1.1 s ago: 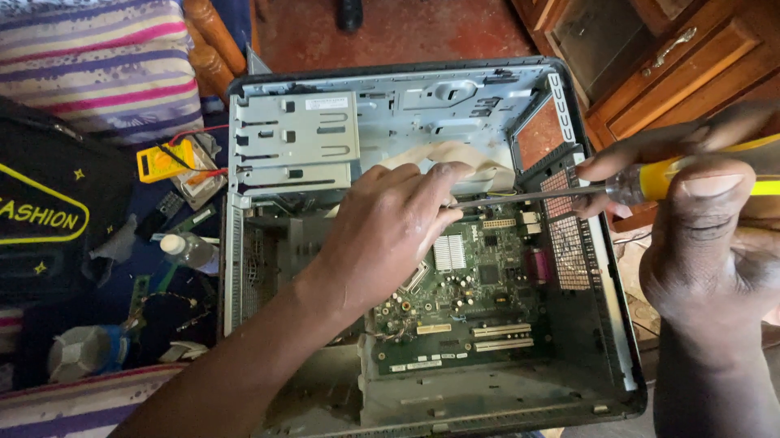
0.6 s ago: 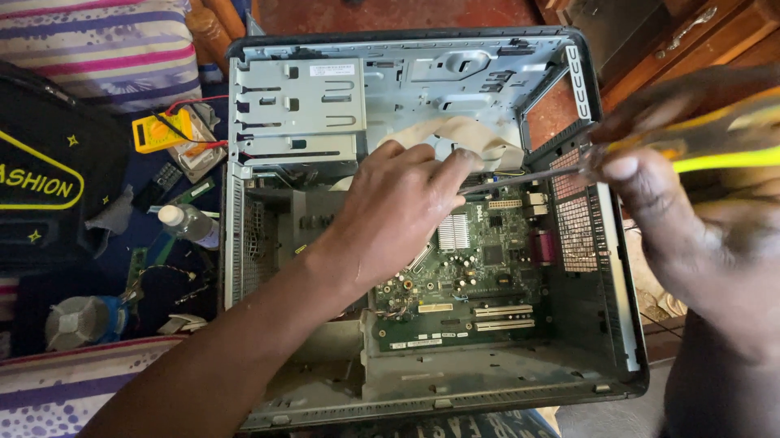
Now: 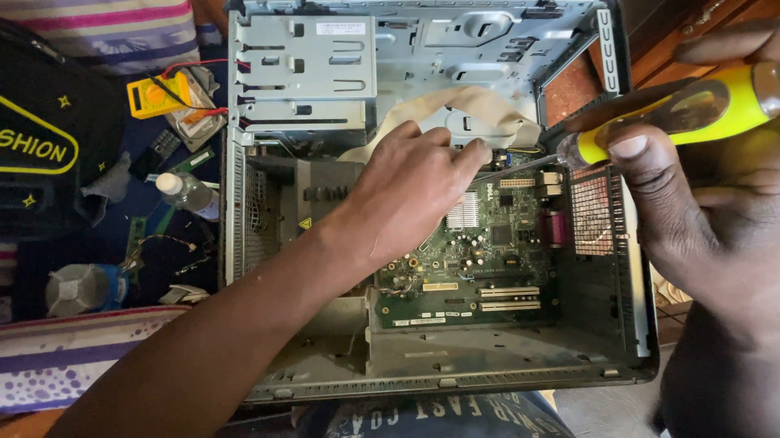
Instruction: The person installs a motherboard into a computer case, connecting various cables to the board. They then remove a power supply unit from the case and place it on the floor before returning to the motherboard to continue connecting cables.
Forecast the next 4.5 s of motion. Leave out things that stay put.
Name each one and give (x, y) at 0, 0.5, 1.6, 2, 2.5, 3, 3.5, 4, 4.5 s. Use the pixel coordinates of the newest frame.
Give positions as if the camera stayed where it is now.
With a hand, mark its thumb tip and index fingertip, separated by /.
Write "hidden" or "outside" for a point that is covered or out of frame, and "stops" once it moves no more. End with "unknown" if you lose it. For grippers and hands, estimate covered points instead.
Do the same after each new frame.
yellow-handled screwdriver: (603, 144) (604, 142) (567, 134) (565, 139) (654, 141) (643, 169) (631, 175) (629, 181) (573, 218)
left hand: (437, 174)/(479, 153) (403, 173)/(427, 144) (413, 174)/(415, 175) (413, 174)/(414, 176) (417, 177)/(417, 174) (417, 173)/(419, 174) (427, 165)/(430, 173) (430, 168)/(436, 176) (441, 159)/(443, 176)
right hand: (621, 128)/(678, 67) (631, 119)/(695, 62) (576, 110)/(622, 70) (572, 110)/(616, 69) (673, 120)/(734, 78) (671, 144)/(710, 113) (661, 149)/(650, 141) (659, 159)/(695, 117) (577, 223)/(624, 172)

